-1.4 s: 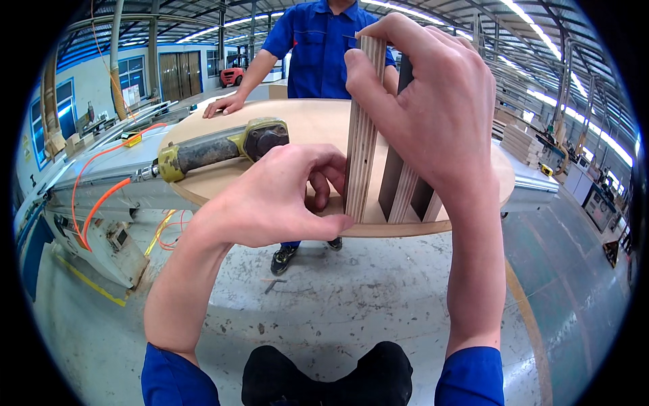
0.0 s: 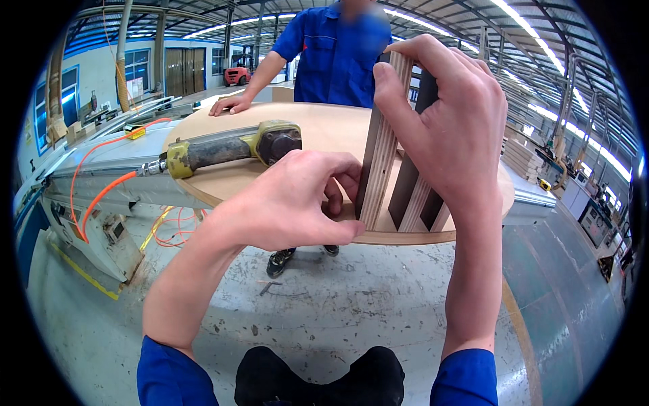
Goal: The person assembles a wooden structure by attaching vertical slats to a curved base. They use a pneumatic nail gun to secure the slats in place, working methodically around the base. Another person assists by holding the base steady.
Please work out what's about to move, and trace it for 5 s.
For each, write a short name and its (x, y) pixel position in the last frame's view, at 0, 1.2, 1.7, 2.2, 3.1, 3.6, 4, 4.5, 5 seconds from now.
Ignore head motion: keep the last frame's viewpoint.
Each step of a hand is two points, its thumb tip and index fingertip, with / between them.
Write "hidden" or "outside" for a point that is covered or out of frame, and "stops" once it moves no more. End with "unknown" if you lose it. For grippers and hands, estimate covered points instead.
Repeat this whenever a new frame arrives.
yellow pneumatic nail gun: (233, 147) (233, 147) (233, 147) (244, 147) (248, 345) (337, 313) (355, 311) (359, 310) (364, 310)
plywood slat: (383, 142) (383, 146) (383, 147) (383, 143) (374, 147) (379, 152) (383, 155) (384, 162) (373, 176)
left hand: (356, 231)/(362, 191) (368, 230)/(360, 191) (360, 217)/(360, 158) (244, 164)/(247, 137) (249, 346)/(255, 332) (318, 301)/(336, 296) (333, 296)/(351, 290) (335, 298)/(356, 294) (343, 295)/(361, 290)
right hand: (386, 68)/(402, 53) (385, 66)/(404, 53) (392, 71)/(407, 63) (388, 70)/(405, 69) (375, 68)/(399, 78) (379, 69)/(400, 54) (383, 88)/(404, 74) (373, 104)/(396, 92) (389, 108)/(404, 101)

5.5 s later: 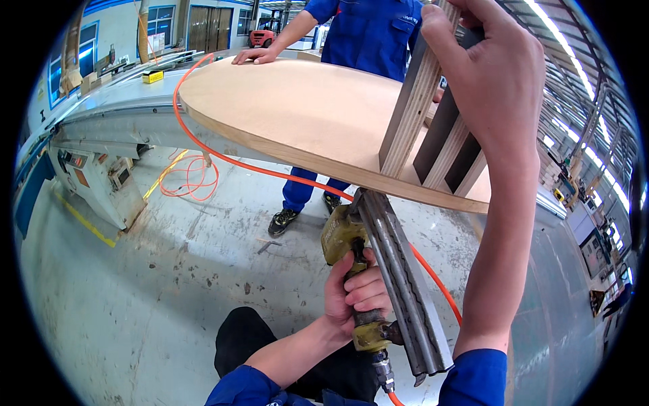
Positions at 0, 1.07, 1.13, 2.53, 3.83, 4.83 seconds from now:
yellow pneumatic nail gun: (369, 269) (362, 278) (362, 278) (362, 278) (168, 94) (251, 81)
plywood slat: (414, 96) (411, 91) (411, 91) (416, 92) (417, 81) (417, 81)
left hand: (346, 252)/(367, 252) (338, 263)/(363, 261) (338, 262)/(363, 261) (340, 261)/(361, 261) (140, 122)/(140, 66) (264, 98)/(275, 57)
right hand: (428, 40)/(446, 42) (420, 16)/(441, 14) (421, 17)/(441, 15) (421, 16)/(447, 13) (387, 161)/(415, 149) (454, 194)/(445, 173)

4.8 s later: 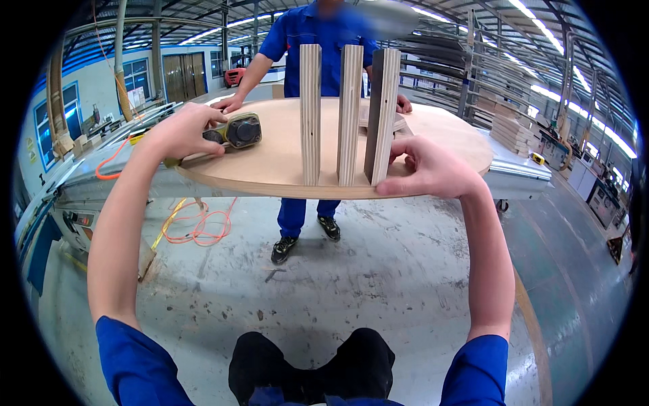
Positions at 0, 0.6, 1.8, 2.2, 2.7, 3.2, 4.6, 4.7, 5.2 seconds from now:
plywood slat: hidden hidden (271, 111) (213, 173) (183, 169) (201, 165) (297, 114) (293, 115) (288, 113)
left hand: (226, 151)/(229, 115) (314, 191)/(305, 159) (258, 120)/(268, 91) (204, 170)/(231, 138) (161, 172)/(207, 119) (172, 184)/(222, 112) (294, 186)/(301, 156) stops
right hand: (375, 190)/(380, 173) (416, 112)/(416, 112) (326, 196)/(320, 178) (244, 256)/(242, 219) (230, 246)/(230, 213) (249, 235)/(249, 213) (380, 173)/(373, 186) (383, 172)/(373, 186) (233, 52)/(260, 61)

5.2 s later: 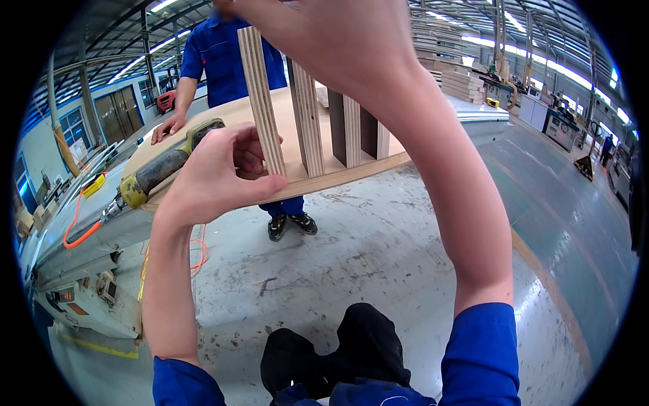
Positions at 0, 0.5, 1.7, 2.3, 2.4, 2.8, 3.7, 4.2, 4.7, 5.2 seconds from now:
right hand: (215, 20)/(247, 32) (213, 84)/(258, 75) (220, 76)/(259, 66) (220, 83)/(261, 74) (218, 80)/(261, 73) (219, 80)/(258, 71) (218, 74)/(256, 77) (222, 83)/(261, 75) (227, 78)/(263, 68) (229, 79)/(260, 65)

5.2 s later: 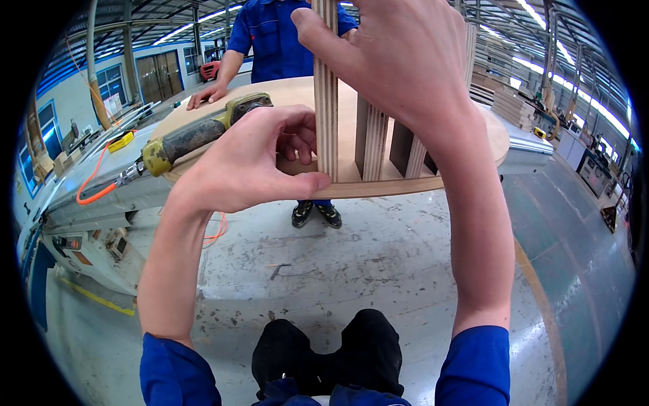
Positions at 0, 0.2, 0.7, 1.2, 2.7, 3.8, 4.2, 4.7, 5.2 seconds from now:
plywood slat: (326, 91) (324, 93) (323, 103) (314, 113) (327, 93) stops
left hand: (324, 185)/(329, 137) (322, 185)/(327, 137) (321, 179)/(319, 129) (309, 175)/(302, 122) (326, 185)/(331, 140) (321, 186)/(331, 127) (323, 186)/(334, 129) (323, 188)/(333, 127) (331, 186)/(332, 131)
right hand: (291, 50)/(328, 42) (285, 55)/(326, 48) (287, 40)/(328, 57) (277, 37)/(315, 47) (293, 58)/(325, 43) (283, 60)/(318, 44) (294, 57)/(328, 44) (289, 60)/(323, 45) (293, 65)/(325, 54)

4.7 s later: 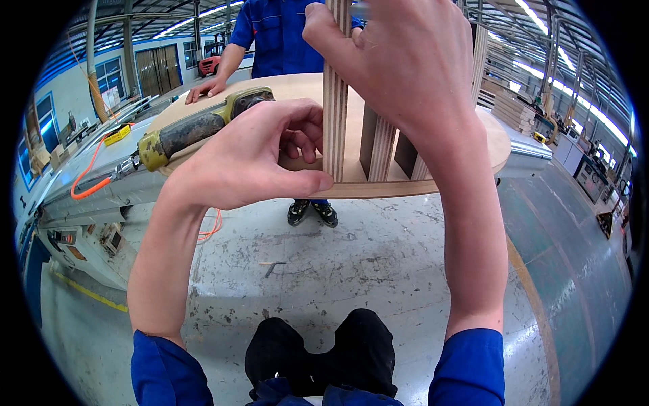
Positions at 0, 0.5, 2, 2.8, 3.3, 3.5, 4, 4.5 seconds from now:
yellow pneumatic nail gun: (200, 128) (200, 128) (252, 323) (331, 276) (338, 281) stops
plywood slat: (336, 91) (333, 89) (336, 96) (335, 115) (332, 118) (334, 113) (330, 113) (337, 105)
left hand: (327, 187)/(338, 124) (335, 185)/(336, 128) (256, 330)/(257, 323) (311, 254)/(335, 252) (321, 254)/(335, 265) (320, 257)/(347, 256) (318, 258)/(349, 250) (319, 261)/(348, 255)
right hand: (301, 49)/(337, 36) (302, 55)/(337, 46) (302, 49)/(331, 36) (311, 25)/(330, 18) (302, 41)/(325, 23) (308, 40)/(327, 23) (307, 44)/(316, 19) (318, 43)/(339, 29)

